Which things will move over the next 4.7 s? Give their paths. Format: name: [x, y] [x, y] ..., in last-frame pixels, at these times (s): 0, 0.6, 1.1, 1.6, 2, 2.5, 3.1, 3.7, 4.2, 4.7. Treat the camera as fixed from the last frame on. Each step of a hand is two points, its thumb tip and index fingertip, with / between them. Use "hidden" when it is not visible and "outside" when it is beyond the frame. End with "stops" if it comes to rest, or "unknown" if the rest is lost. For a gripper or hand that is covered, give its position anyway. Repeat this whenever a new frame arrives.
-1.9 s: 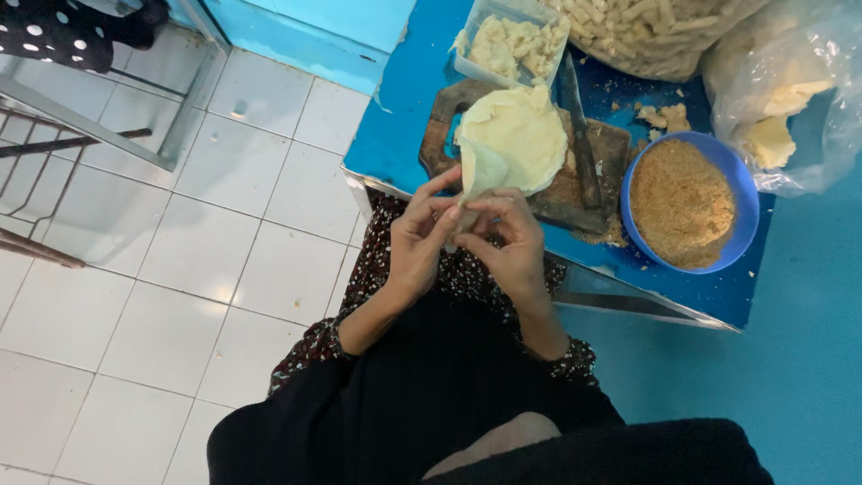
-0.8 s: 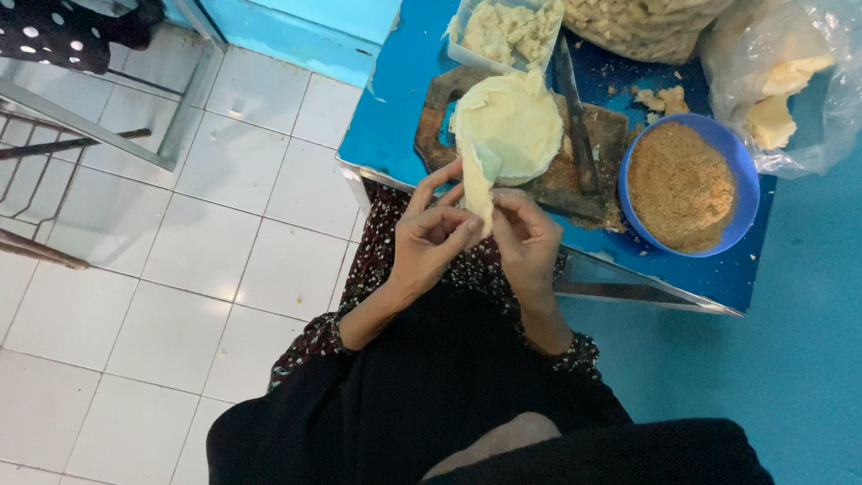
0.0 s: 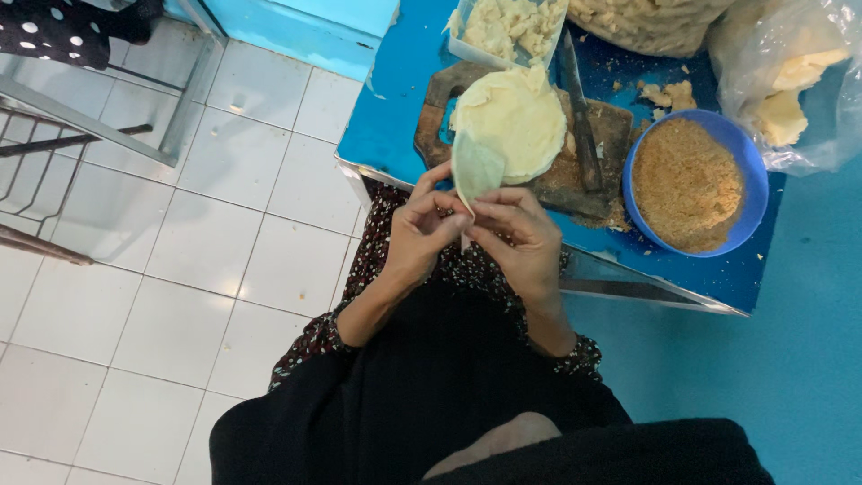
thin pale pastry wrapper: [475, 170] [469, 177] [474, 178] [457, 166] [460, 178] [469, 182] [468, 203] [471, 211] [462, 236] [389, 211]
thin pale pastry wrapper: hidden hidden hidden hidden hidden hidden hidden [513, 204] [502, 232] [545, 230]
left hand: [466, 217]/[467, 214] [438, 181]/[445, 187] [449, 188]/[457, 173] [432, 169]/[436, 146] [478, 231]/[469, 207] [476, 223]/[465, 213] [455, 220]/[451, 222] [446, 202]/[446, 195] [464, 222]/[467, 208] [345, 191]/[356, 171]
right hand: [470, 227]/[475, 205] [454, 264]/[475, 231] [481, 220]/[489, 206] [470, 203]/[481, 195] [512, 207]/[503, 201] [488, 216]/[490, 208] [490, 211]/[499, 207] [530, 214]/[535, 189] [509, 213]/[510, 195] [596, 212]/[575, 199]

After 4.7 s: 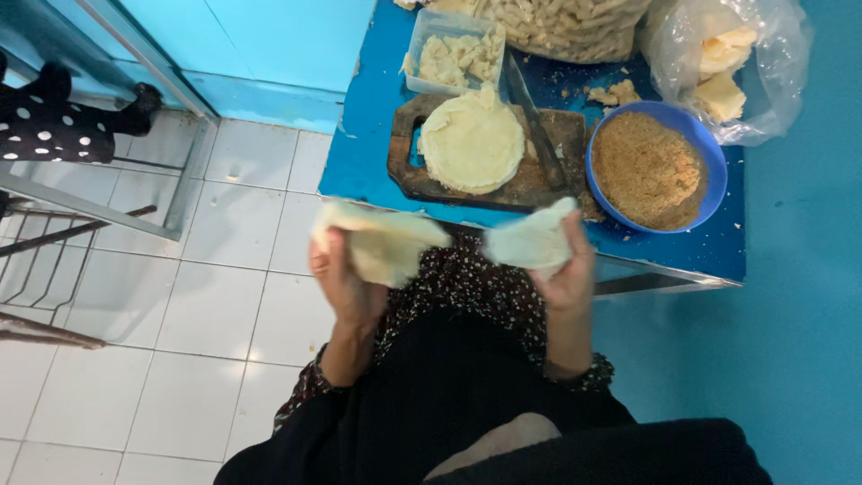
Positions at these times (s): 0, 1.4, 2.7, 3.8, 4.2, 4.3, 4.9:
thin pale pastry wrapper: [379, 242] [339, 227] [341, 228] [412, 182] [429, 183] [430, 190] [483, 240]
thin pale pastry wrapper: [532, 240] [475, 139] stops
left hand: [334, 230]/[342, 210] [310, 215]/[320, 198] [316, 215]/[326, 199] [384, 164]/[409, 151] [441, 214]/[426, 169] [443, 222]/[428, 175] [457, 261]/[459, 213]
right hand: [579, 215]/[556, 207] [513, 128]/[516, 117] [521, 110]/[527, 98] [452, 197]/[461, 176] [450, 221]/[456, 204] [451, 234]/[458, 217] [512, 223]/[512, 220]

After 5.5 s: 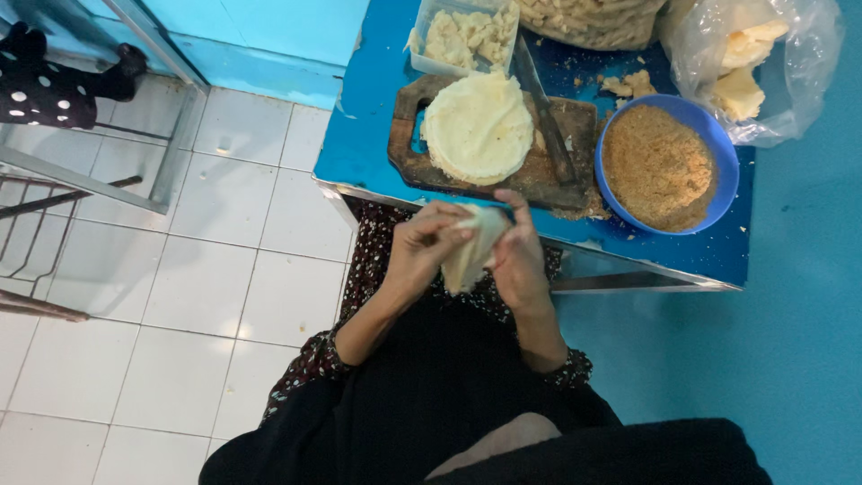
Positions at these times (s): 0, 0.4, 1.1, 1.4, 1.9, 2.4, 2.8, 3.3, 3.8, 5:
thin pale pastry wrapper: [469, 245] [475, 226] [348, 213] [323, 208] [336, 209] [346, 202] [348, 208] [348, 197] [465, 155] hidden
thin pale pastry wrapper: hidden hidden [608, 240] [629, 77] [485, 120] [478, 125] [477, 123] [483, 125] hidden hidden
left hand: [467, 235]/[471, 223] [450, 225]/[450, 207] [322, 197]/[318, 196] [288, 196]/[285, 195] [307, 195]/[306, 191] [325, 186]/[319, 179] [328, 187]/[323, 181] [328, 170]/[325, 163] [437, 133]/[440, 115] [467, 141]/[470, 102]
right hand: [508, 234]/[499, 202] [519, 220]/[523, 216] [657, 210]/[629, 198] [632, 83]/[660, 60] [485, 160]/[478, 155] [505, 137]/[510, 127] [500, 129]/[511, 123] [519, 93]/[527, 78] [492, 166]/[485, 106] [529, 117]/[543, 83]

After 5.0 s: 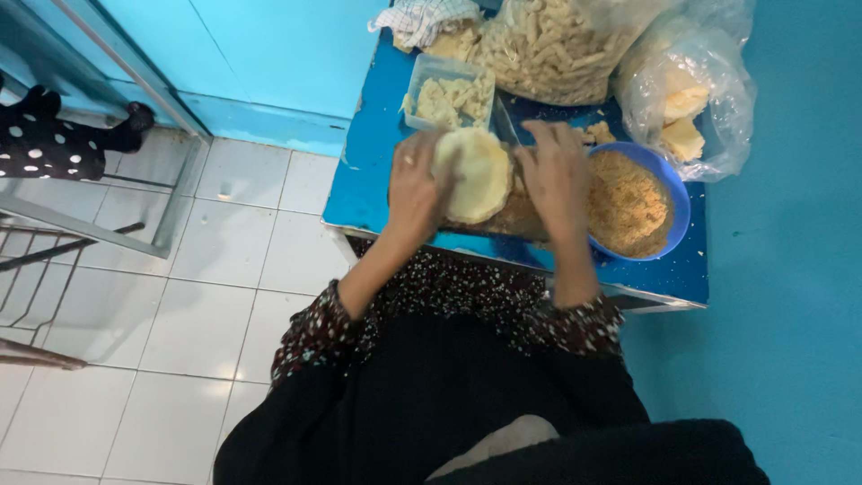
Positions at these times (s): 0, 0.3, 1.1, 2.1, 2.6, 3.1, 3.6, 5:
kitchen knife with dark handle: [508, 129] [515, 143] [548, 204] [527, 211] [537, 226] [533, 228] [566, 215] [526, 144]
left hand: [455, 183]/[456, 149] [469, 221]/[471, 196] [454, 210]/[462, 192] [459, 227]/[480, 203] [438, 155]/[466, 133] [457, 227]/[470, 192] [453, 230]/[454, 202] [429, 175]/[466, 176]
right hand: [510, 160]/[519, 131] [522, 199]/[526, 155] [557, 251]/[568, 225] [541, 270]/[550, 245] [550, 280]/[557, 256] [546, 284]/[553, 260] [548, 250]/[561, 219] [486, 205]/[485, 195]

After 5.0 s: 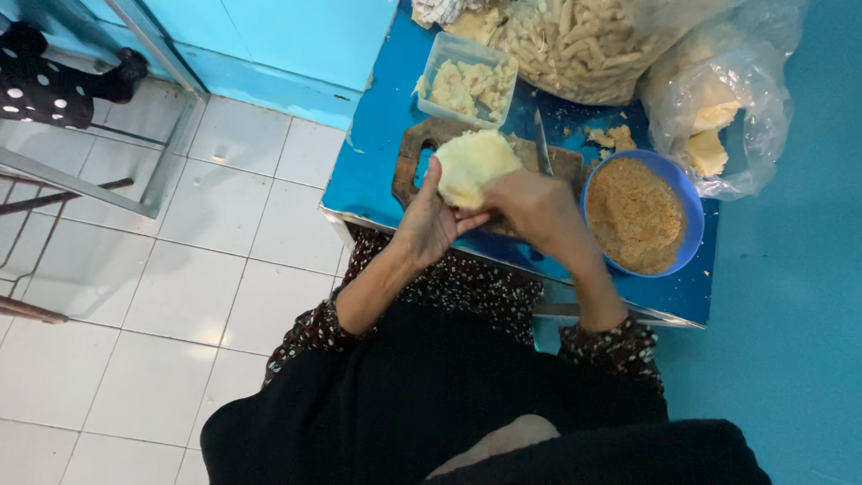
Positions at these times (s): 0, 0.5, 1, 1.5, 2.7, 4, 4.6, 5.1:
stack of round pastry wrappers: [477, 167] [478, 131] [480, 180] [474, 182] [478, 185] [476, 194] [470, 202] [469, 202]
kitchen knife with dark handle: [544, 148] [544, 148] [544, 148] [544, 148] [538, 156] [487, 203] stops
left hand: [436, 161]/[474, 166] [471, 124]/[476, 111] [464, 190]/[464, 166] [449, 220]/[437, 182] [463, 230]/[465, 202] [441, 213]/[444, 182] [432, 204]/[493, 158] [432, 218]/[485, 180]
right hand: [493, 199]/[492, 189] [549, 160]/[553, 128] [505, 170]/[538, 110] [498, 169]/[512, 109] [526, 224]/[547, 185] [501, 268]/[510, 232] stops

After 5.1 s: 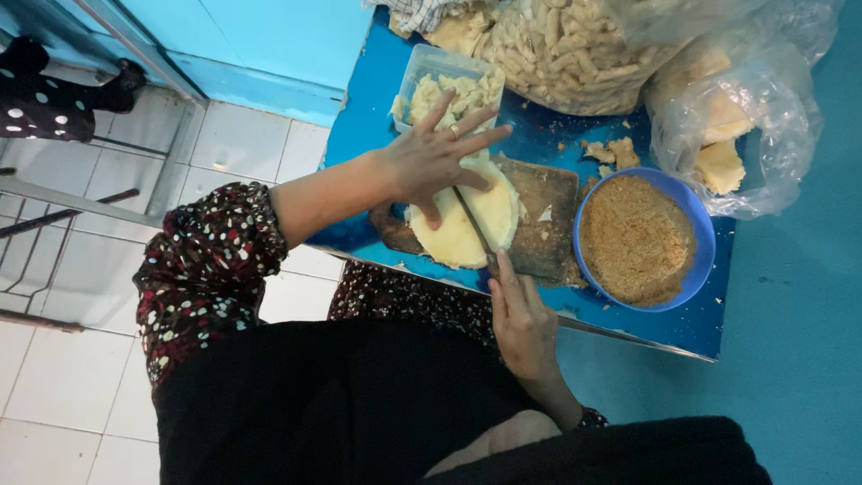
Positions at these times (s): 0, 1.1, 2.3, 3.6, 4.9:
stack of round pastry wrappers: [465, 214] [462, 202] [456, 191] [464, 197] [456, 194]
kitchen knife with dark handle: [477, 229] [468, 212] [469, 208] [491, 256] [514, 243]
left hand: [427, 231]/[482, 190] [424, 218]/[484, 182] [416, 210]/[479, 173] [475, 183]/[471, 182] [416, 233]/[434, 213]
right hand: [491, 285]/[499, 249] [475, 248]/[483, 212] [482, 268]/[488, 235] [512, 318]/[516, 288] [540, 295]/[544, 264]

